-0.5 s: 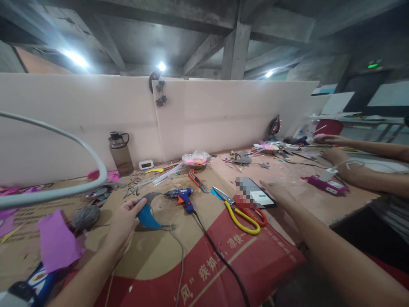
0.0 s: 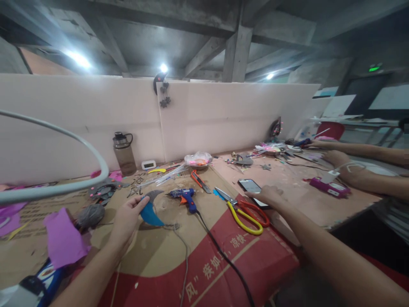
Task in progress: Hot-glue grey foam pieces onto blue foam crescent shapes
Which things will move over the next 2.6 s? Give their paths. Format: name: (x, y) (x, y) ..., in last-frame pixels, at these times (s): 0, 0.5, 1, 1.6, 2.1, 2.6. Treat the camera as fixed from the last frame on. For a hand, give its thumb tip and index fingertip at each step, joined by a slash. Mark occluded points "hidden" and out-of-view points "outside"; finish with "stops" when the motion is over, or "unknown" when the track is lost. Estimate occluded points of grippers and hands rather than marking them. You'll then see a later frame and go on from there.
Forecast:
blue crescent partly wrapped in grey: (148, 210) (148, 212) (149, 213) (157, 216) stops
left hand: (150, 198)/(150, 198) (151, 198)/(150, 200) (151, 200)/(151, 203) (159, 203)/(162, 206) (163, 208)/(163, 204) (165, 211)/(165, 212)
right hand: (245, 191)/(263, 190) (245, 191)/(262, 190) (169, 190)/(172, 181) (165, 199)/(170, 203) (167, 199)/(171, 203) (165, 206)/(163, 205)

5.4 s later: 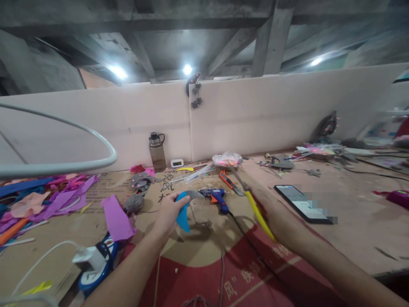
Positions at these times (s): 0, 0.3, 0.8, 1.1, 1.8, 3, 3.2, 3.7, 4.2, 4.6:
blue crescent partly wrapped in grey: (183, 205) (180, 206) (183, 206) (184, 207) (184, 207) (182, 204) (183, 203) (191, 200) (183, 191) (187, 194)
yellow-handled scissors: hidden (214, 209) (217, 210) (216, 211) (217, 211) (254, 205) (255, 206) (259, 207) stops
grey yarn strand: (222, 256) (222, 256) (222, 256) (222, 256) (222, 256) (222, 256) (222, 256) (222, 256) (222, 256) (226, 265)
left hand: (192, 197)/(190, 196) (190, 197)/(189, 196) (192, 197)/(191, 196) (193, 198)/(192, 196) (193, 199)/(192, 198) (191, 194)/(190, 193) (193, 195)/(191, 195) (195, 195)/(198, 196) (188, 190)/(188, 192) (197, 197)/(193, 195)

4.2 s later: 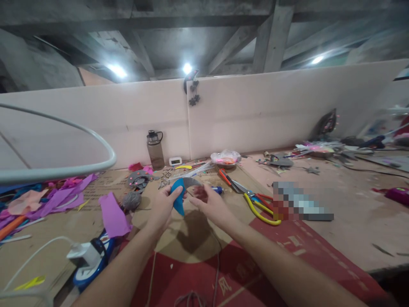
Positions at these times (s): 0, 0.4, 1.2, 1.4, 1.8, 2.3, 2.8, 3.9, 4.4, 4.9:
blue crescent partly wrapped in grey: (178, 188) (183, 191) (186, 193) (181, 192) (183, 192) (186, 194) (186, 194) (185, 196) (182, 198) (136, 180)
grey yarn strand: (219, 252) (219, 262) (219, 260) (219, 260) (220, 260) (220, 260) (220, 260) (220, 258) (219, 252) (218, 244)
left hand: (183, 187)/(184, 190) (192, 194)/(189, 192) (195, 197)/(190, 194) (191, 193)/(186, 194) (193, 194)/(188, 195) (197, 199)/(192, 196) (197, 199)/(192, 195) (192, 195)/(191, 200) (188, 192)/(186, 192) (139, 175)/(139, 173)
right hand: (192, 197)/(194, 187) (199, 194)/(194, 189) (202, 197)/(202, 199) (201, 205)/(201, 220) (205, 196)/(197, 198) (201, 201)/(197, 205) (207, 196)/(205, 199) (215, 188)/(210, 187) (192, 207)/(192, 207) (209, 190)/(206, 193)

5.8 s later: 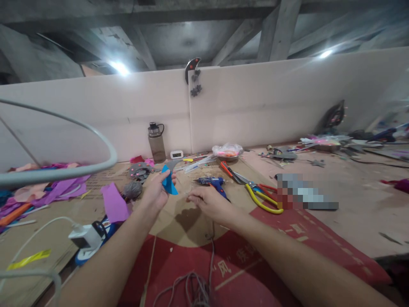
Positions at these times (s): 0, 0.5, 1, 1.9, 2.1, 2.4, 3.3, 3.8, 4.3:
blue hot glue gun: (213, 182) (212, 183) (208, 168) (197, 174) stops
grey yarn strand: (213, 230) (208, 242) stops
left hand: (170, 172)/(172, 170) (174, 172)/(173, 172) (176, 176)/(173, 177) (180, 180)/(179, 181) stops
right hand: (191, 196)/(190, 204) (215, 191)/(217, 189) (208, 181)/(205, 172) (199, 186)/(196, 175) stops

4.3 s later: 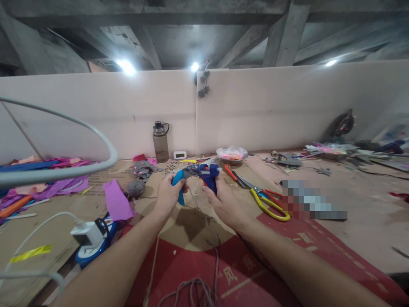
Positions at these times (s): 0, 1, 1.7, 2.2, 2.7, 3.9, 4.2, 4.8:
blue hot glue gun: (206, 174) (205, 176) (203, 179) (203, 179) (203, 179) (214, 182) (223, 184) (223, 184)
left hand: (186, 178)/(183, 180) (180, 174)/(182, 176) (176, 173)/(180, 176) (175, 172)/(178, 175) (176, 172)/(179, 175) (177, 174)/(178, 175) (185, 175)/(186, 176) (180, 173)/(181, 174)
right hand: (206, 185)/(204, 176) (205, 187)/(202, 175) (203, 190)/(200, 177) (204, 191)/(201, 176) (204, 191)/(201, 180) (218, 185)/(221, 187) (201, 181)/(201, 180) (193, 182)/(189, 184)

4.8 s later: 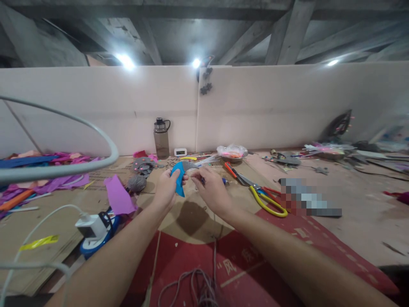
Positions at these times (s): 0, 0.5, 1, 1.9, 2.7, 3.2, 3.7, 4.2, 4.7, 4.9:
blue crescent partly wrapped in grey: (179, 174) (187, 176) (192, 179) (193, 179) (193, 180) (194, 180) (197, 181) (192, 176) (192, 177) (194, 182)
grey yarn strand: (215, 237) (215, 231) (219, 230) (220, 231) (220, 231) (220, 231) (222, 232) (219, 233) stops
left hand: (182, 169)/(183, 171) (190, 174)/(191, 177) (194, 178)/(195, 179) (196, 186)/(197, 185) (196, 186)/(197, 186) (198, 186)/(197, 187) (202, 186)/(201, 187) (199, 179)/(198, 178) (200, 175)/(199, 175) (192, 169)/(196, 173)
right hand: (195, 178)/(191, 180) (196, 172)/(193, 175) (202, 172)/(200, 175) (204, 172)/(202, 175) (205, 171)/(203, 176) (206, 170)/(204, 175) (205, 175)/(208, 179) (202, 175)/(205, 175) (200, 171)/(200, 175) (200, 172)/(202, 177)

